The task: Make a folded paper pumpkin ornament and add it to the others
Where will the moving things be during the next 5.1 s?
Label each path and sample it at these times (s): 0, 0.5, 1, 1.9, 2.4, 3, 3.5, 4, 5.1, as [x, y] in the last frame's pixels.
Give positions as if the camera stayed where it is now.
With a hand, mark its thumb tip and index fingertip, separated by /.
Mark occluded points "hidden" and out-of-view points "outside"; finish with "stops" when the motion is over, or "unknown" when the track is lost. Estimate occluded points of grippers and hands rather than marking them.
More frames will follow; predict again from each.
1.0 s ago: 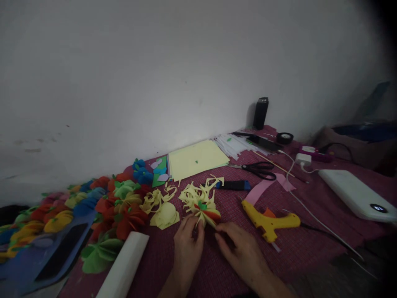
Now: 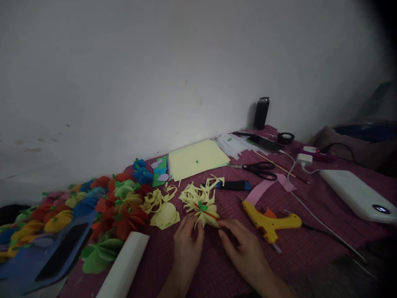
yellow and orange paper pumpkin: [206, 214] [206, 214] [209, 215] [215, 217] [213, 218] stops
left hand: [199, 223]/[203, 223] [201, 223]/[204, 224] [203, 225]/[208, 225] [208, 229]/[213, 223] [205, 227]/[208, 222] [198, 229]/[208, 227] [204, 229]/[208, 228] [202, 226]/[205, 226] [200, 230]/[208, 224]
right hand: [223, 232]/[216, 226] [222, 232]/[215, 223] [223, 229]/[219, 216] [222, 230]/[219, 238] [217, 237]/[213, 231] [218, 243]/[209, 233] [220, 240]/[211, 233] [222, 238]/[217, 231] [222, 229]/[216, 230]

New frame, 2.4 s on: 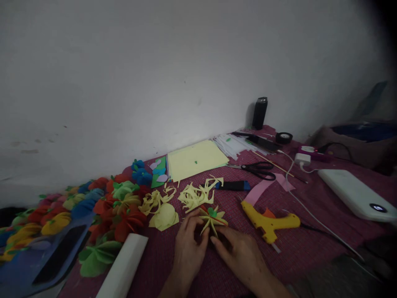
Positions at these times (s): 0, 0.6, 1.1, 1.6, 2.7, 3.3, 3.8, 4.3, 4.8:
yellow and orange paper pumpkin: [212, 219] [210, 217] [210, 217] [208, 215] [211, 216] [213, 219] [212, 216] [209, 212] [209, 210]
right hand: [216, 238]/[211, 232] [217, 244]/[208, 233] [219, 241]/[210, 234] [221, 239]/[216, 232] [221, 230]/[215, 231] [219, 236]/[210, 229] [214, 233]/[205, 227] [213, 226]/[210, 229] [214, 224]/[208, 226]

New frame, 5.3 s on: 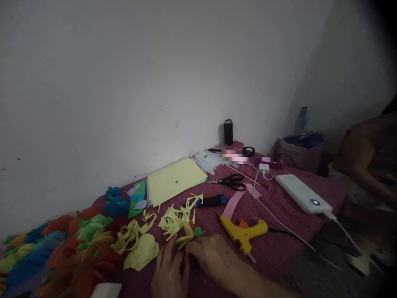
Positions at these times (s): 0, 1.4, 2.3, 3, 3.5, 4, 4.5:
yellow and orange paper pumpkin: [189, 234] [190, 237] [187, 244] [189, 245] [191, 240] [191, 241] [188, 246]
left hand: [183, 255]/[185, 249] [184, 252]/[186, 246] [177, 251]/[181, 247] [180, 252]/[184, 247] [186, 259]/[188, 247] [183, 253]/[187, 252] [185, 251]/[180, 242]
right hand: [190, 252]/[188, 255] [190, 264]/[189, 260] [205, 250]/[202, 249] [200, 253]/[199, 248] [202, 250]/[202, 255] [200, 249]/[201, 255] [198, 256]/[195, 258]

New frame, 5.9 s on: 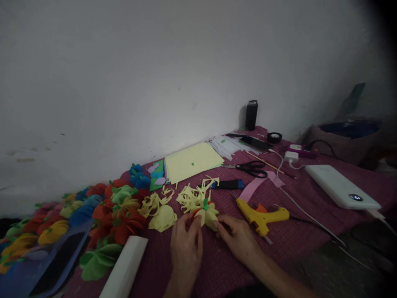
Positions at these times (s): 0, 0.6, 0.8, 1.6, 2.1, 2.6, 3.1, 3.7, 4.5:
left hand: [198, 227]/[202, 217] [201, 230]/[208, 222] [207, 229]/[207, 222] [207, 228]/[208, 223] [203, 226]/[207, 223] [203, 227]/[207, 224] [202, 226]/[204, 224] [193, 220]/[196, 222] [196, 221]/[199, 216]
right hand: [217, 224]/[214, 230] [216, 226]/[210, 229] [215, 229]/[205, 226] [212, 234]/[205, 229] [213, 234]/[206, 227] [214, 230]/[207, 224] [216, 223]/[215, 231] [216, 226]/[212, 225] [214, 227]/[215, 234]

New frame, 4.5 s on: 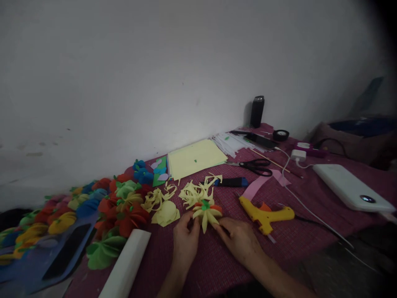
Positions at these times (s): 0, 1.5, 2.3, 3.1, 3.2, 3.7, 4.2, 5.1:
yellow and orange paper pumpkin: [206, 214] [206, 215] [209, 217] [209, 219] [210, 220] [211, 225] [212, 226] [210, 222]
left hand: [198, 217]/[201, 213] [199, 219]/[203, 214] [199, 220]/[200, 214] [198, 223]/[203, 219] [200, 223]/[204, 220] [206, 227]/[210, 233] [206, 226]/[210, 230] [200, 221]/[203, 220]
right hand: [216, 224]/[216, 231] [218, 222]/[217, 227] [233, 228]/[223, 223] [223, 226]/[216, 226] [223, 225]/[217, 228] [224, 229]/[214, 226] [226, 229]/[217, 226] [221, 220]/[216, 228]

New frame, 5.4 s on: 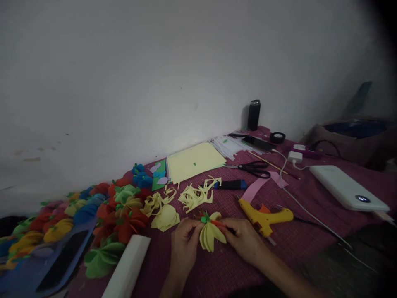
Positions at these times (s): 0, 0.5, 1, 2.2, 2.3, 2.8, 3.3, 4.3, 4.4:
yellow and orange paper pumpkin: [209, 229] [208, 218] [208, 222] [213, 235] [214, 237] [214, 246] [213, 239] [212, 235] [212, 235]
left hand: [201, 225]/[205, 227] [203, 225]/[207, 219] [207, 230]/[210, 220] [203, 234]/[208, 235] [204, 234]/[210, 235] [211, 240]/[212, 235] [206, 234]/[209, 231] [202, 235]/[207, 232] [202, 234]/[207, 230]
right hand: [219, 226]/[216, 236] [216, 227]/[214, 230] [219, 227]/[220, 236] [231, 237]/[221, 240] [231, 237]/[221, 237] [231, 236]/[221, 234] [227, 241]/[221, 236] [231, 229]/[228, 221] [230, 227]/[225, 225]

